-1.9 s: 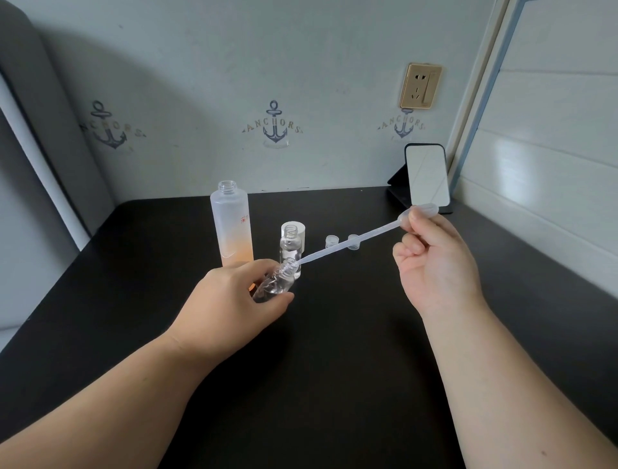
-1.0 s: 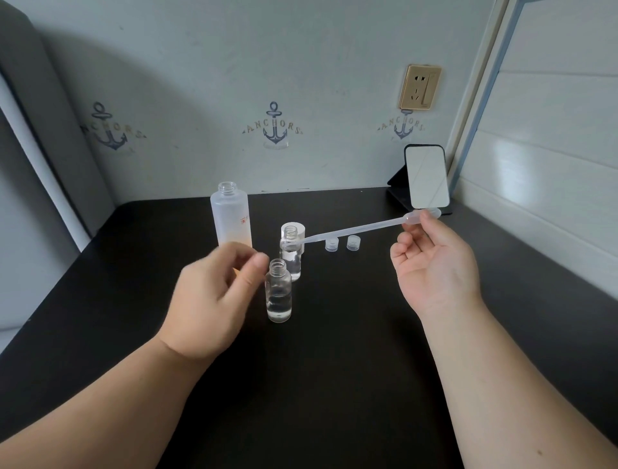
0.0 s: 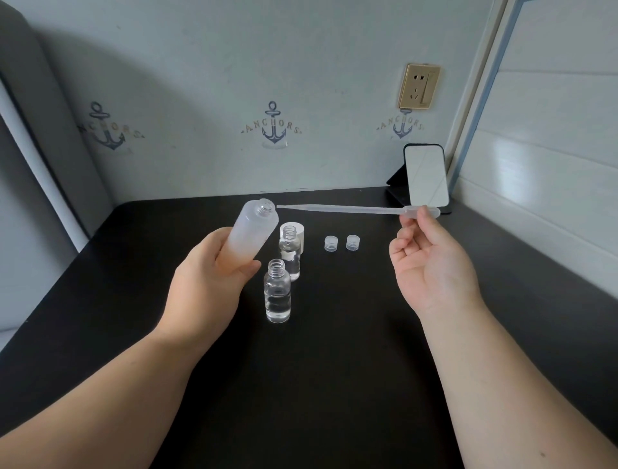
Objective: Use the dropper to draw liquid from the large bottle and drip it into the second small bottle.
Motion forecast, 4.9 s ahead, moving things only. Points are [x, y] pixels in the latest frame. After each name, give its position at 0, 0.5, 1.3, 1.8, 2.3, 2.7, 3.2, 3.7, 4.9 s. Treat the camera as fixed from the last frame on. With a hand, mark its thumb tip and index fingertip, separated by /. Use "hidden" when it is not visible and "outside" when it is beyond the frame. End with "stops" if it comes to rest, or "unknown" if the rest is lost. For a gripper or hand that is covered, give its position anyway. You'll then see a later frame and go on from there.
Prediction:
translucent plastic dropper: [359, 210] [362, 216] [315, 246] [315, 243] [322, 238] [351, 218] [361, 213] [358, 233] [362, 237]
large frosted white and orange bottle: [245, 239] [250, 243] [273, 256] [271, 254] [268, 253] [254, 244] [239, 233] [232, 237] [231, 237]
left hand: [254, 259]/[249, 238] [249, 265]/[243, 238] [260, 274]/[256, 239] [260, 273]/[253, 237] [259, 272]/[251, 236] [247, 266]/[234, 231] [252, 254]/[243, 240] [253, 253]/[228, 233] [284, 300]/[283, 278]
right hand: [413, 209]/[406, 212] [411, 214]/[412, 213] [348, 237]/[349, 237] [347, 239]/[342, 236] [359, 233]/[357, 228] [400, 218]/[398, 215] [414, 216]/[409, 214] [408, 218]/[407, 222] [409, 216]/[411, 221]

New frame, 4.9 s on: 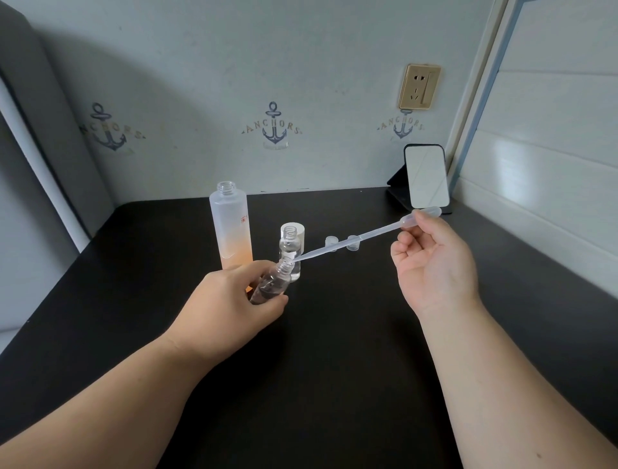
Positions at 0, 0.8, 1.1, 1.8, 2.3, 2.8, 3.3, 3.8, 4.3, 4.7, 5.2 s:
translucent plastic dropper: [362, 237] [360, 237] [360, 237] [362, 228] [356, 225] [351, 213] [355, 212] [351, 227] [313, 252] [313, 249] [324, 241]
large frosted white and orange bottle: [232, 237] [232, 237] [232, 237] [232, 237] [232, 237] [235, 239] [249, 240] [265, 252] [274, 259] stops
left hand: [284, 300]/[284, 278] [286, 300]/[286, 280] [285, 299]/[286, 280] [293, 301]/[283, 289] [214, 240]/[209, 230] [252, 255]/[236, 234] [252, 261]/[248, 239] [257, 273]/[257, 242] [258, 276]/[259, 241] [259, 273]/[257, 239] [259, 273]/[253, 237]
right hand: [409, 216]/[411, 221] [405, 214]/[410, 217] [404, 217]/[412, 215] [410, 217]/[408, 216] [405, 217]/[401, 219] [404, 214]/[397, 214] [406, 214]/[401, 213] [393, 219]/[401, 218] [340, 244]/[342, 243] [344, 244]/[342, 241] [367, 228]/[363, 229]

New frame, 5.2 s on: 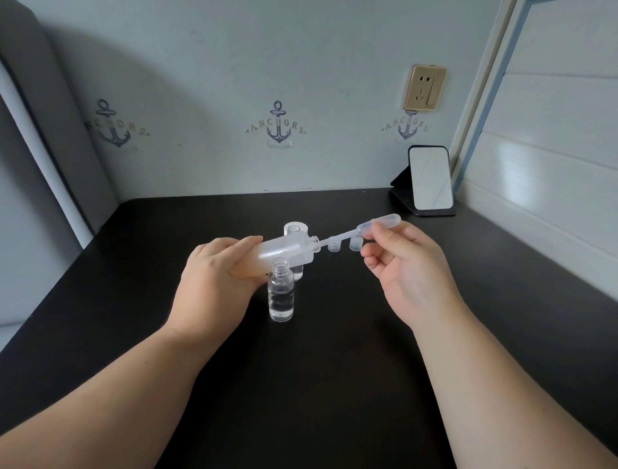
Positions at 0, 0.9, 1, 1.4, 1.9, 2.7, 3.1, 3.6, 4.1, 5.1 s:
translucent plastic dropper: [328, 241] [366, 214] [365, 216] [360, 232] [360, 239] [366, 237] [364, 239] [362, 238] [364, 237] [362, 227]
large frosted white and orange bottle: [274, 254] [250, 235] [247, 231] [235, 235] stops
small clear bottle: [281, 291] [281, 291] [281, 291] [281, 291] [281, 291] [274, 281] [275, 283] [275, 283] [275, 280] [278, 286]
left hand: [262, 272]/[256, 236] [252, 256]/[247, 239] [253, 255]/[246, 242] [256, 251]/[231, 233] [234, 253]/[244, 245] [289, 296]/[284, 276] [288, 296]/[285, 277] [288, 294]/[285, 277] [288, 293]/[283, 280] [284, 267]/[275, 276]
right hand: [371, 229]/[367, 229] [417, 217]/[411, 218] [416, 216]/[411, 219] [410, 220]/[411, 223] [407, 221]/[407, 225] [414, 220]/[416, 223] [411, 217]/[413, 223] [409, 218]/[412, 217] [410, 220]/[413, 217] [411, 217]/[408, 219]

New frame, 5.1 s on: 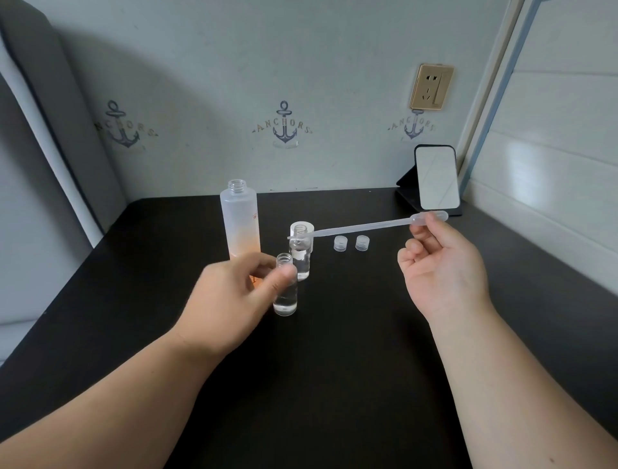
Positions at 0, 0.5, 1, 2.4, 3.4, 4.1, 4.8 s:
translucent plastic dropper: [369, 226] [364, 225] [370, 208] [320, 239] [372, 225] [368, 233] [370, 232]
large frosted white and orange bottle: [242, 233] [243, 235] [253, 233] [274, 248] [234, 230] stops
left hand: [292, 266]/[282, 275] [262, 247]/[235, 223] [258, 254]/[255, 233] [264, 268]/[257, 230] [254, 246]/[233, 232] [263, 263]/[261, 245] [297, 293]/[290, 284]
right hand: [418, 217]/[415, 219] [413, 218]/[410, 220] [424, 211]/[426, 213] [354, 236]/[352, 232] [424, 216]/[422, 216] [417, 217]/[419, 217] [416, 216]/[424, 214]

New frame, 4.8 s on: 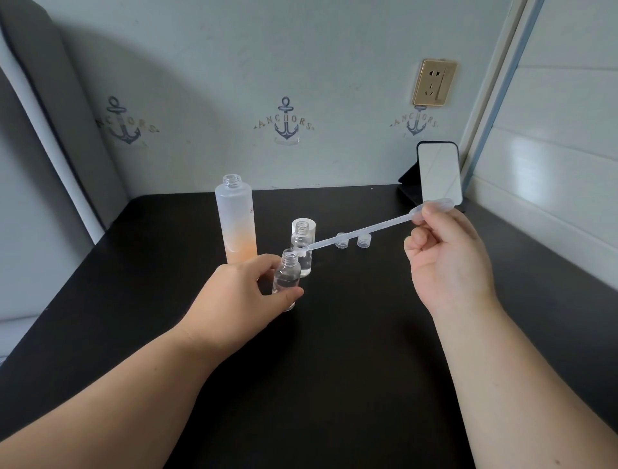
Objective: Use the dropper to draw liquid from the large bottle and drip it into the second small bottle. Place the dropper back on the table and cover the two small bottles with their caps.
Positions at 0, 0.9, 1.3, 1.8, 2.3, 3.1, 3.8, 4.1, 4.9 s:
translucent plastic dropper: [373, 228] [371, 227] [372, 229] [365, 274] [333, 347] [331, 355] stops
small clear bottle: [287, 279] [285, 280] [283, 273] [283, 272] [283, 272] [283, 271] [294, 280] [297, 277] [302, 277]
small translucent cap: [342, 241] [342, 241] [342, 241] [342, 241] [342, 241] [342, 241] [341, 241] [337, 257] [315, 250]
left hand: [299, 290]/[292, 281] [299, 287]/[291, 279] [294, 282]/[286, 270] [287, 298]/[277, 287] [281, 302]/[264, 302] [294, 280]/[273, 282] [305, 277]/[286, 269] [307, 278]/[289, 271] [316, 284]/[305, 281]
right hand: [418, 212]/[427, 210] [420, 214]/[424, 211] [421, 218]/[421, 220] [412, 251]/[415, 230] [388, 311]/[385, 295] [380, 328]/[377, 303] [345, 246]/[336, 226] [336, 251]/[331, 246] [321, 250]/[308, 235]

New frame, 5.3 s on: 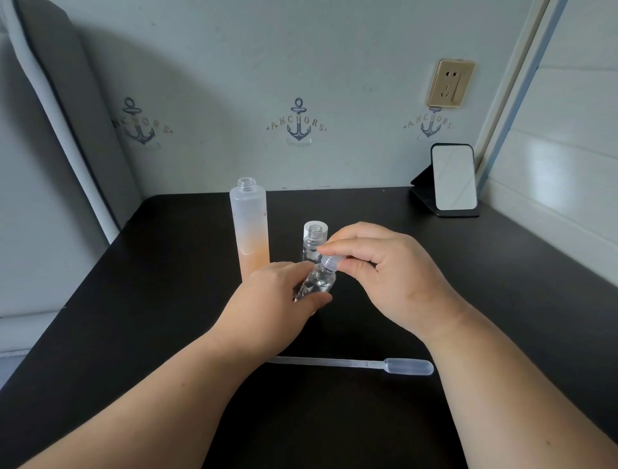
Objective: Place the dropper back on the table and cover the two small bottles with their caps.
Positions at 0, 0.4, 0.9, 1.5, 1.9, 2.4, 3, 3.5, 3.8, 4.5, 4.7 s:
small clear bottle: [316, 282] [316, 283] [318, 283] [319, 284] [321, 284] [321, 284] [350, 268] [349, 257] stops
small translucent cap: [331, 261] [331, 263] [335, 260] [337, 263] [338, 264] [339, 264] [365, 240] [354, 230] stops
left hand: [329, 289]/[316, 288] [326, 287]/[316, 287] [331, 287]/[323, 284] [333, 289]/[326, 282] [334, 290]/[330, 280] [333, 289]/[331, 277] [331, 285]/[315, 255] [317, 276]/[305, 261] [315, 274]/[292, 254] [324, 255]/[293, 237] [321, 251]/[300, 243]
right hand: [339, 258]/[321, 246] [338, 260]/[321, 249] [328, 264]/[323, 242] [335, 268]/[327, 255] [330, 266]/[333, 265] [333, 270]/[324, 253] [350, 241]/[360, 245] [338, 232]/[351, 232] [378, 208]/[374, 226] [383, 256]/[369, 248] [386, 245]/[379, 238]

